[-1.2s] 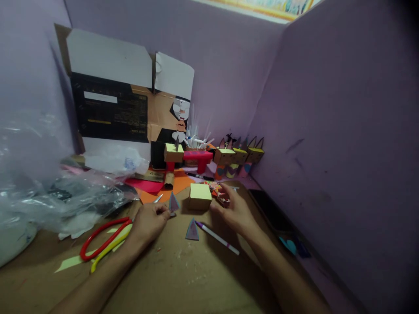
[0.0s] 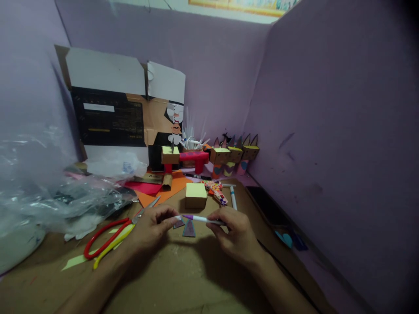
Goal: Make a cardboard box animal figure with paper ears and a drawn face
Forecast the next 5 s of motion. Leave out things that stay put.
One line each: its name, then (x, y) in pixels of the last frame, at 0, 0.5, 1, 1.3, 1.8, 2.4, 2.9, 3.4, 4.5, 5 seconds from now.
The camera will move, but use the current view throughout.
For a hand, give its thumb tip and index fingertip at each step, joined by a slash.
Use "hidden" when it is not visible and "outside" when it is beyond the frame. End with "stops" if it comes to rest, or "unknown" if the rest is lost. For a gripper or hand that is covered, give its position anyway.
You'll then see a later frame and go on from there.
triangular cardboard ear: (178, 224) (178, 224) (178, 224) (178, 224) (178, 224) (178, 224) (178, 224) (178, 224) (178, 224) (180, 214)
white marker with purple tip: (204, 220) (203, 225) (200, 231) (203, 208) (197, 140) hidden hidden hidden hidden hidden
small white marker cap: (179, 217) (182, 222) (184, 232) (189, 206) hidden hidden hidden hidden hidden hidden
floral patterned hot glue gun: (215, 191) (215, 191) (215, 191) (215, 191) (215, 191) (215, 191) (215, 191) (215, 191) (230, 177) (228, 185)
left hand: (180, 218)/(179, 222) (181, 220)/(182, 224) (184, 226)/(185, 236) (169, 209)/(174, 220) unknown
right hand: (210, 223)/(209, 224) (206, 228)/(203, 228) (204, 230)/(201, 237) (213, 210)/(205, 210) (203, 138)/(201, 139) (203, 159)/(196, 157) (239, 201)/(235, 198) (242, 198)/(239, 192) (219, 193)/(224, 193) (216, 202)/(222, 202)

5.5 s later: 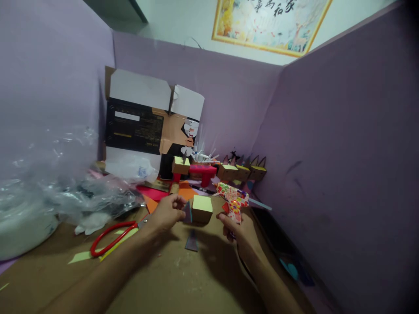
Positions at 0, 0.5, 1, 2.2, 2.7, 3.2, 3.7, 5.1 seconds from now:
triangular cardboard ear: (188, 212) (199, 186) (208, 192) hidden (174, 212) (174, 212) (174, 212) hidden
floral patterned hot glue gun: (233, 199) (233, 196) (234, 205) (235, 202) (236, 207) (232, 211) (230, 211) (237, 208)
left hand: (183, 214)/(188, 205) (195, 189)/(199, 186) (207, 189)/(207, 190) (201, 216)/(200, 189) (210, 218)/(207, 200) (211, 218)/(210, 200) (209, 219)/(210, 200) (208, 219)/(206, 200)
right hand: (220, 213)/(221, 215) (228, 209)/(227, 203) (233, 216)/(229, 212) (233, 214)/(230, 208) (235, 220)/(231, 212) (231, 222)/(227, 215) (231, 223)/(227, 219) (238, 219)/(236, 213)

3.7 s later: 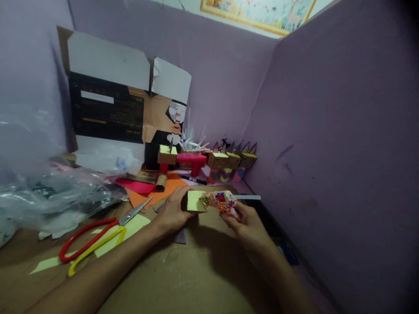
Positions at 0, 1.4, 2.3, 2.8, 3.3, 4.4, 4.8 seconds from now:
triangular cardboard ear: (159, 207) hidden (166, 204) (165, 210) (201, 183) (204, 189) (203, 190)
floral patterned hot glue gun: (219, 201) (226, 197) (234, 188) (219, 188) (225, 184) (225, 188) (224, 188)
left hand: (197, 211)/(198, 192) (196, 211)/(194, 191) (165, 208)/(163, 208) (170, 192)/(167, 193) (199, 181)/(196, 182) (200, 187)/(199, 189) (199, 192)/(198, 192)
right hand: (220, 214)/(216, 209) (227, 209)/(225, 203) (217, 202)/(223, 200) (208, 210)/(208, 190) (212, 205)/(212, 186) (212, 208)/(209, 191) (211, 208)/(209, 188)

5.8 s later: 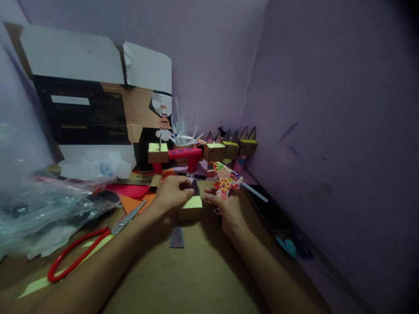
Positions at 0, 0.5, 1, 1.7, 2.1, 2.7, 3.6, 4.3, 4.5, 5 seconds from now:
floral patterned hot glue gun: (227, 179) (214, 174) (213, 174) stops
left hand: (192, 191)/(193, 191) (192, 192)/(194, 192) (185, 190)/(186, 190) (185, 195)/(189, 196) (185, 195)/(189, 197) stops
right hand: (207, 195)/(212, 186) (201, 194)/(202, 190) stops

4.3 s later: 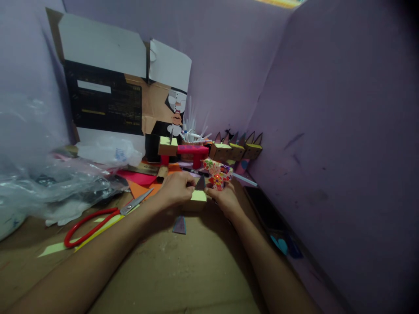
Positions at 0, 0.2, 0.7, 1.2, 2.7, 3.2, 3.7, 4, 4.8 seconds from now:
floral patterned hot glue gun: (219, 174) (218, 174) (218, 173) (218, 173) (251, 183) (227, 206) (217, 211) (214, 211) (210, 213)
left hand: (190, 188)/(193, 192) (190, 188)/(193, 192) (191, 188)/(194, 192) (190, 188)/(194, 192) (174, 209)/(171, 197) (193, 206)/(192, 188) (188, 207)/(188, 193) stops
right hand: (206, 189)/(208, 187) (206, 189)/(207, 186) (206, 188)/(207, 186) (206, 189)/(207, 186) (231, 190)/(225, 191) (211, 222)/(210, 206) (208, 222)/(207, 218) (206, 221)/(205, 225) (200, 223)/(200, 217)

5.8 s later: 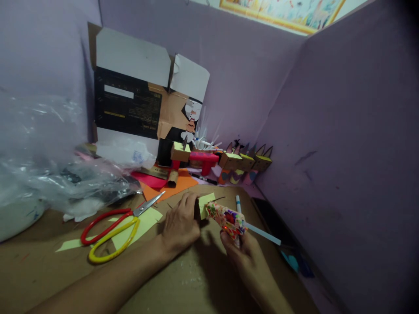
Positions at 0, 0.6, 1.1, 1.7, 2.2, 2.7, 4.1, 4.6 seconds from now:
triangular cardboard ear: (215, 200) (210, 193) stops
triangular cardboard ear: hidden hidden (176, 235) (175, 216) (192, 193) (172, 201) (197, 195) (198, 195)
floral patterned hot glue gun: (236, 218) (252, 211) (244, 183) (236, 190) (229, 193) stops
left hand: (200, 213)/(202, 198) (200, 217)/(200, 199) (182, 219)/(180, 207) (180, 216)/(178, 219) (193, 189)/(195, 188) (172, 200)/(179, 198) (196, 193)/(199, 198) (196, 193)/(199, 197)

